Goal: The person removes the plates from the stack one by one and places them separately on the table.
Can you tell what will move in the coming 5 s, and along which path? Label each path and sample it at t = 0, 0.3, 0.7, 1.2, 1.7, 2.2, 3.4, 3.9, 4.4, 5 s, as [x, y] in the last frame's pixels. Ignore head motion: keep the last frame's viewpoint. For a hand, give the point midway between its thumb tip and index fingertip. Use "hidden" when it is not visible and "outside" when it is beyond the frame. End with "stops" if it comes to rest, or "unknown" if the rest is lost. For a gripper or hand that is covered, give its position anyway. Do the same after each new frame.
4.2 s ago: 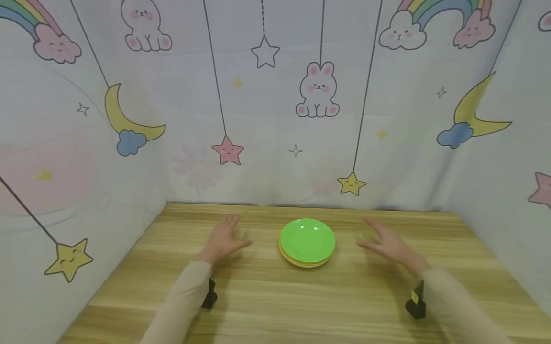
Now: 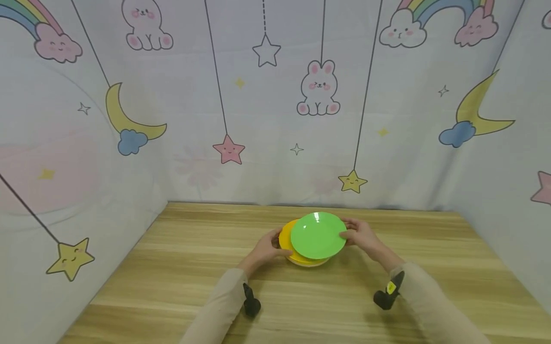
green plate: [319, 235] [327, 231] [340, 228] [353, 226] [368, 229] [374, 237] [374, 241] [370, 241] stops
right hand: [335, 225] [344, 222] [356, 221] [370, 220] [384, 224] [390, 232] [389, 242] [385, 242] [383, 242] [385, 234]

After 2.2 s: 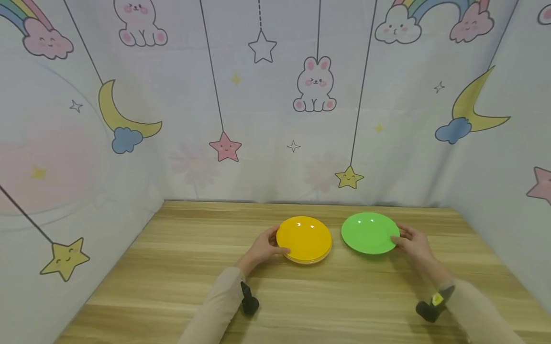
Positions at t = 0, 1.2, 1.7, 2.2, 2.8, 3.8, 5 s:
right hand: [387, 228] [386, 238] [382, 239] [380, 238] [382, 231] [341, 224] [318, 232]

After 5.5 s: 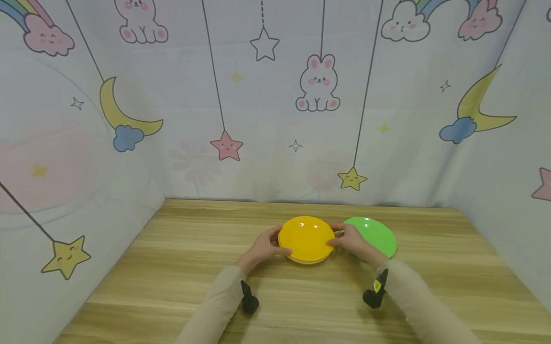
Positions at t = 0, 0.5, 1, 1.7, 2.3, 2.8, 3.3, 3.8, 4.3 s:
yellow plate: [307, 237] [308, 237] [309, 236] [320, 232] [344, 228] [367, 224] [386, 226] [407, 232] [425, 237]
right hand: [322, 232] [323, 232] [324, 229] [337, 224] [362, 221] [385, 220] [403, 225] [425, 234] [440, 244]

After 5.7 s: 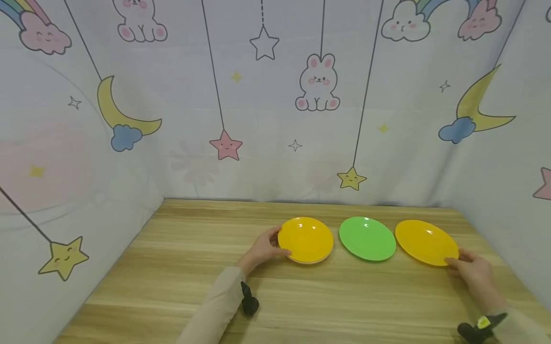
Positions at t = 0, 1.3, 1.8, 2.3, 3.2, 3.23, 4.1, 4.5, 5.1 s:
yellow plate: [306, 240] [306, 240] [306, 240] [306, 240] [305, 240] [305, 241] [309, 240] [308, 239] [320, 235]
right hand: [444, 254] [388, 226] [347, 225] [326, 229] [320, 236] [320, 236] [324, 236] [324, 231] [337, 227]

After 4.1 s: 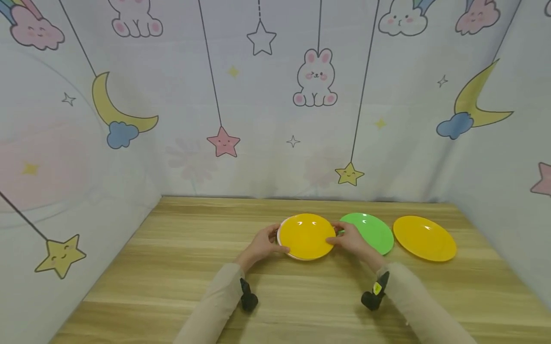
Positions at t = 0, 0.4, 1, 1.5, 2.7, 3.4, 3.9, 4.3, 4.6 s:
yellow plate: [307, 236] [307, 235] [318, 230] [337, 233] [362, 268] [383, 282] [390, 290] stops
right hand: [322, 231] [322, 227] [335, 223] [355, 229] [382, 262] [403, 281] [412, 288] stops

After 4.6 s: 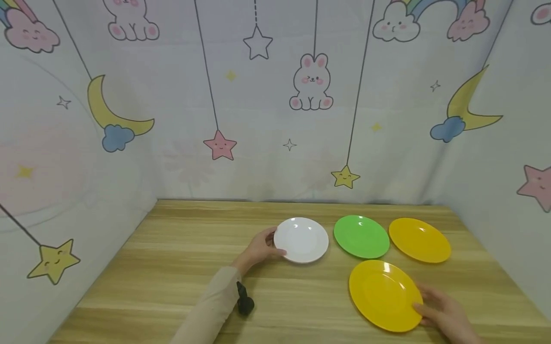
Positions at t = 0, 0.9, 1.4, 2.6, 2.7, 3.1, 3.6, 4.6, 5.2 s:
right hand: [406, 292] [404, 291] [402, 285] [325, 234] [324, 234] [319, 237] stops

